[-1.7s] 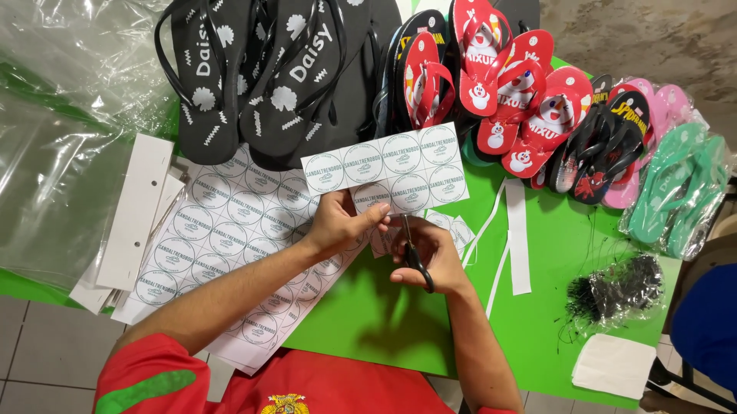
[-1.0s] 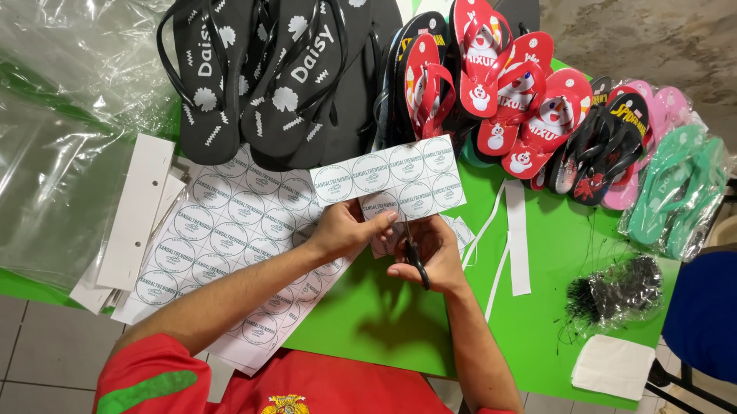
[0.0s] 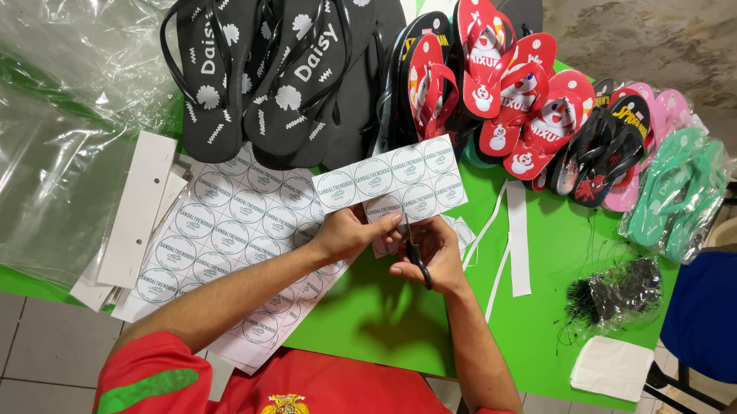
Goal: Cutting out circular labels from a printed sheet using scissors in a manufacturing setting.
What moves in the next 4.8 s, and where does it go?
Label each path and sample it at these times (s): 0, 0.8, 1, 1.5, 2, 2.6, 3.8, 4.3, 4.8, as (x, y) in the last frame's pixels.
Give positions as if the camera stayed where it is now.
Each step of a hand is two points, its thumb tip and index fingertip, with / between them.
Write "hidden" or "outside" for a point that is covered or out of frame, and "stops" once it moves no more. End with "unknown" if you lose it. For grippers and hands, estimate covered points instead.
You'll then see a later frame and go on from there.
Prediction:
left hand: (398, 222)/(401, 230) (398, 221)/(399, 227) (397, 221)/(398, 226) (399, 217)/(397, 228) (403, 217)/(400, 229) (377, 195)/(387, 215) (393, 207)/(390, 224) (395, 215)/(393, 228) (397, 214)/(394, 227)

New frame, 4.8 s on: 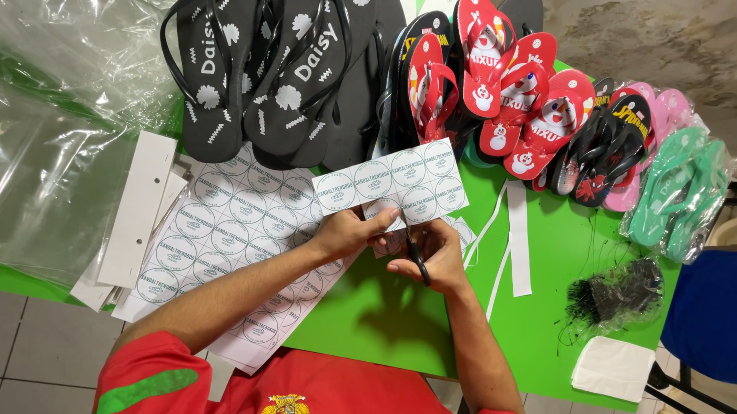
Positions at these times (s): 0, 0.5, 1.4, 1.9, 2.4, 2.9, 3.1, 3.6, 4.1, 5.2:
small cut section of printed label sheet: (395, 185) (396, 190) (399, 191) (399, 190) (399, 189) (401, 192) (402, 193) (401, 192) (400, 194) (407, 196)
left hand: (397, 213)/(394, 227) (404, 218)/(400, 233) (403, 218)/(399, 234) (403, 221)/(400, 234) (404, 218)/(402, 232) (408, 221)/(405, 235) (408, 222)/(404, 236) (406, 222)/(402, 236) (401, 210)/(392, 200) (398, 219)/(401, 207)
right hand: (391, 261)/(413, 242) (377, 265)/(403, 242) (372, 263)/(396, 241) (374, 261)/(397, 239) (374, 260)/(397, 240) (373, 259)/(395, 236) (373, 258)/(393, 233) (376, 257)/(393, 231) (378, 257)/(395, 232) (381, 253)/(399, 241)

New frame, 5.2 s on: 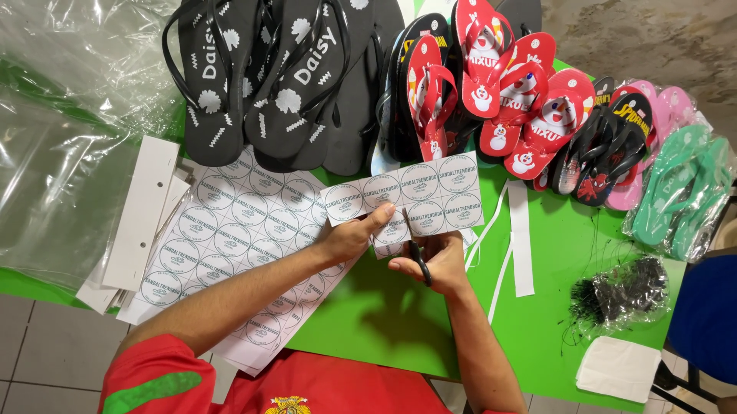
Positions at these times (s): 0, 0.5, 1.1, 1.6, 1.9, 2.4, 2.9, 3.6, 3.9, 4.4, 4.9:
black-handled scissors: (415, 248) (416, 250) (415, 249) (414, 249) (414, 253) (439, 236) (432, 238) (461, 240) (459, 228) (436, 220) (443, 220)
small cut section of printed label sheet: (407, 197) (408, 196) (407, 195) (408, 196) (399, 191) (391, 188) (393, 187) (411, 214) (407, 217) (379, 222) (382, 213)
left hand: (398, 220)/(401, 209) (393, 219)/(398, 212) (399, 219)/(402, 212) (407, 217)/(411, 203) (413, 213)/(410, 194) (406, 204)/(405, 189) (387, 201)/(398, 200) (396, 226)/(408, 225) (392, 231)/(398, 198) (375, 225)/(376, 217) (383, 219)/(371, 216)
right hand: (380, 254)/(399, 242) (384, 258)/(402, 251) (380, 254)/(398, 244) (380, 252)/(398, 245) (383, 268)/(399, 232) (407, 242)/(431, 212) (400, 242)/(422, 213) (441, 227)/(461, 214) (435, 227)/(449, 209) (408, 229)/(427, 198) (414, 225)/(434, 197)

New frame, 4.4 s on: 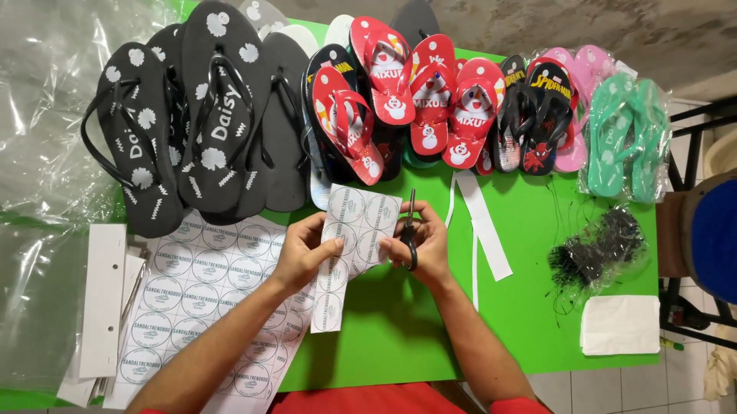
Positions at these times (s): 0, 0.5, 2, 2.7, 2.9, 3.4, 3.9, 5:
black-handled scissors: (409, 231) (415, 231) (398, 262) stops
small cut section of printed label sheet: (351, 239) (352, 230) (374, 222) (378, 223) (378, 220) (375, 219) (375, 220) (379, 225)
left hand: (345, 243)/(346, 235) (350, 237)/(340, 234) (373, 223)/(362, 213) (376, 228)/(368, 213) (373, 228)/(366, 209) (373, 227)/(364, 203) (372, 229)/(364, 207) (374, 233)/(367, 210)
right hand: (382, 243)/(399, 211) (386, 238)/(405, 209) (376, 273)/(385, 226) (380, 266)/(390, 233) (379, 265)/(388, 231) (378, 266)/(387, 227) (379, 264)/(387, 229) (374, 268)/(385, 230)

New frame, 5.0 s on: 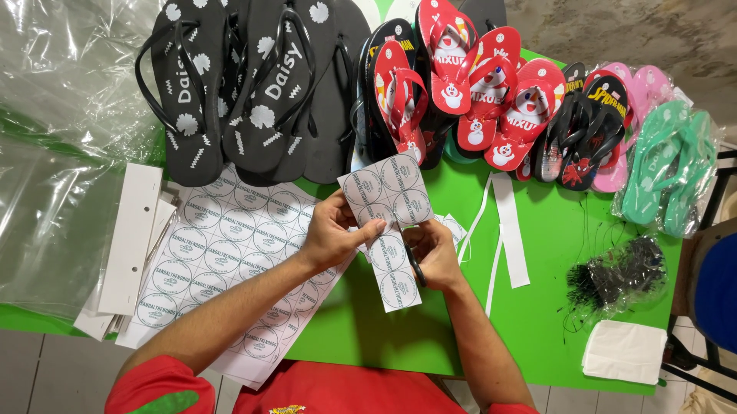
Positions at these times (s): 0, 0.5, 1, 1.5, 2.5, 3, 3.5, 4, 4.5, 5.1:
right hand: (382, 263)/(392, 224) (383, 262)/(393, 226) (381, 261)/(394, 236) (382, 259)/(397, 241) (380, 256)/(398, 243) (377, 257)/(390, 234) (378, 259)/(392, 234) (373, 257)/(388, 232) (377, 256)/(391, 232) (377, 258)/(394, 234)

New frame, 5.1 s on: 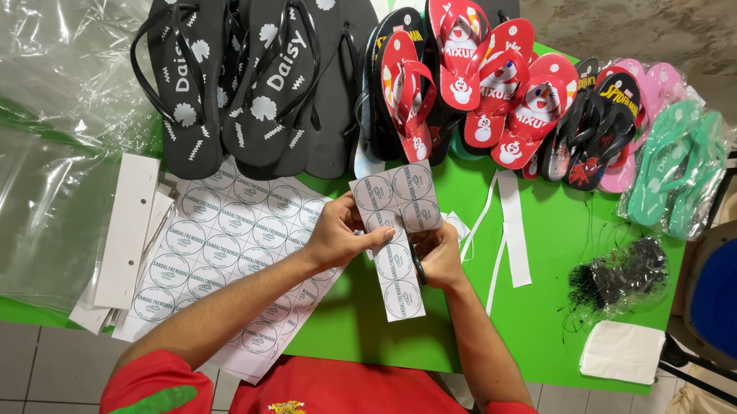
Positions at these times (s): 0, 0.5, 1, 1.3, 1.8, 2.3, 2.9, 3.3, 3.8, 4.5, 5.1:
black-handled scissors: (415, 254) (414, 254) (414, 253) (413, 252) (413, 252) (411, 252) (455, 234) (472, 225) (471, 220) (455, 224) (440, 227)
small cut section of printed label sheet: (396, 228) (396, 226) (396, 229) (397, 228) (395, 228) (395, 226) (377, 238) (380, 250) (396, 234) (380, 196) (369, 188)
left hand: (395, 234)/(388, 210) (393, 234)/(387, 208) (395, 236)/(387, 211) (395, 237)/(388, 210) (394, 235)/(387, 213) (392, 234)/(382, 209) (380, 243)/(387, 213) (378, 244)/(397, 213) (360, 230)/(397, 215) (364, 252)/(382, 224) (384, 213)/(383, 228)
right hand: (380, 257)/(397, 233) (380, 256)/(400, 234) (379, 258)/(399, 235) (377, 254)/(399, 235) (375, 254)/(398, 236) (373, 259)/(393, 236) (435, 255)/(435, 201) (468, 250)/(465, 196) (448, 224)/(469, 195) (429, 219)/(461, 201) (407, 222)/(438, 203)

